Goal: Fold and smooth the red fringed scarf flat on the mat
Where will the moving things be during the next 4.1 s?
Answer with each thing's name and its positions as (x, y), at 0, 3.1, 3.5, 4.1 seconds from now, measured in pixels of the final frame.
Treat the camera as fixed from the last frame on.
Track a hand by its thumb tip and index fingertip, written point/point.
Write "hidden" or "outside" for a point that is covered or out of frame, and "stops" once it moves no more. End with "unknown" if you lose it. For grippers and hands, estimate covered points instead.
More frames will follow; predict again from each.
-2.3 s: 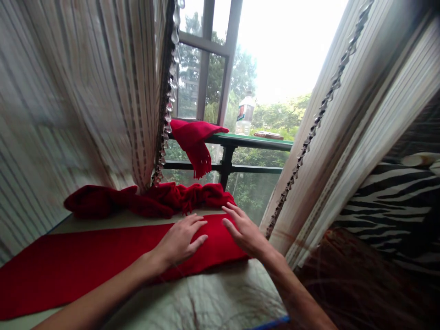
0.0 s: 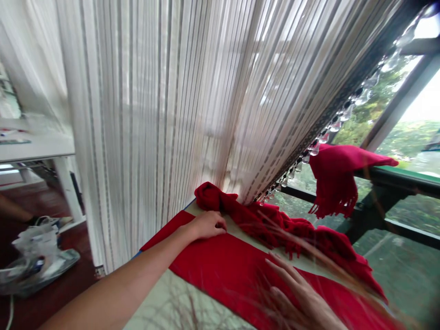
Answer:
long red fringed scarf: (241, 275) hidden (236, 266) (235, 274)
right hand: (270, 288)/(260, 258) (253, 265)/(248, 249) stops

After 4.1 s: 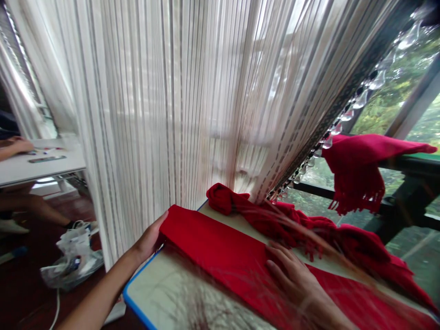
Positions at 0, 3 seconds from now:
left hand: (173, 213)/(185, 215) (181, 226)/(190, 225)
right hand: (270, 263)/(265, 248) (276, 286)/(271, 258)

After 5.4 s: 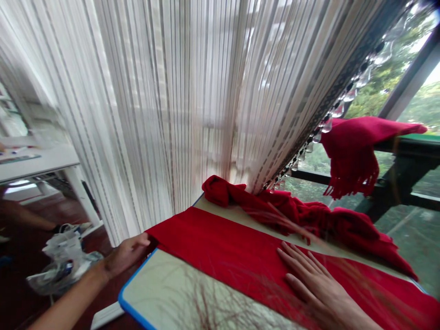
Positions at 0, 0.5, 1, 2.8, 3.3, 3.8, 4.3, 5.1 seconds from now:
left hand: (157, 240)/(172, 234) (170, 214)/(178, 210) (172, 222)/(179, 218) unknown

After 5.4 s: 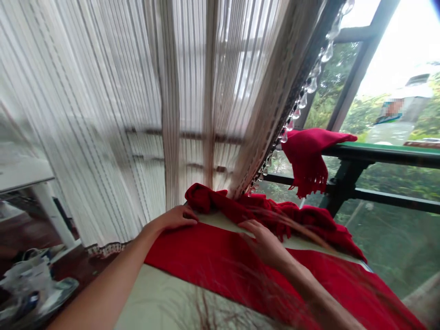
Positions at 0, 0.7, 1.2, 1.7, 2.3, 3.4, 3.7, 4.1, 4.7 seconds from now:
long red fringed scarf: (241, 266) (230, 269) (232, 265) (232, 263) (241, 262) (238, 259) (236, 256) (243, 262) (243, 262)
left hand: (197, 223)/(196, 221) (198, 220)/(195, 220) (199, 239)/(207, 229) (205, 252)/(210, 230) (227, 254)/(227, 229) (216, 254)/(217, 229) (193, 236)/(194, 219) (222, 219)/(224, 212) (240, 243)/(241, 227)
right hand: (240, 234)/(237, 228) (211, 224)/(211, 226) (214, 225)/(214, 226) (210, 266)/(210, 239) (240, 266)/(239, 238) (259, 255)/(262, 238) (261, 255)/(263, 238) (244, 256)/(247, 234) (247, 262)/(247, 240)

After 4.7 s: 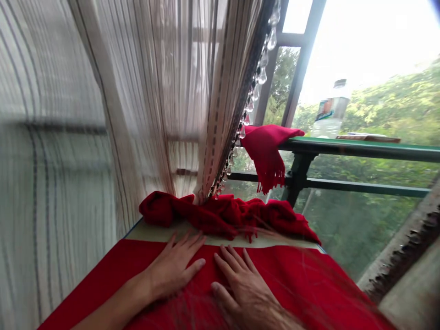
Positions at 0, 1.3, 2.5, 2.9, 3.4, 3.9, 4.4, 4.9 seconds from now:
left hand: (205, 262)/(207, 239) (206, 271)/(211, 247) (203, 256)/(201, 260) (192, 256)/(180, 260) (197, 266)/(182, 269) (199, 270)/(183, 274) (204, 265)/(184, 273) (203, 265)/(184, 272)
right hand: (212, 286)/(214, 255) (212, 289)/(211, 261) (226, 264)/(230, 277) (231, 270)/(247, 288) (229, 278)/(250, 294) (229, 280)/(250, 296) (229, 282)/(247, 295) (229, 290)/(245, 301)

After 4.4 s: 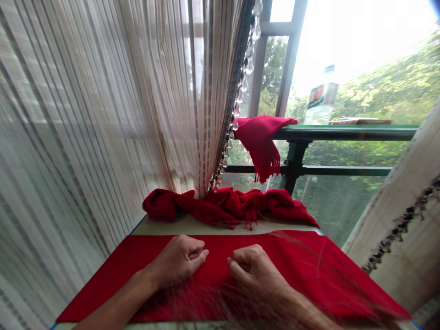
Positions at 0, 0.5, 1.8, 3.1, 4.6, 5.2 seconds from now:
left hand: (207, 252)/(188, 259) (206, 252)/(188, 259) (225, 271)/(224, 240) (225, 283)/(218, 237) (213, 247)/(216, 233) (220, 261)/(217, 236)
right hand: (231, 265)/(248, 274) (232, 272)/(246, 279) (228, 247)/(233, 230) (221, 266)/(223, 235) (217, 272)/(218, 238) (225, 256)/(224, 234)

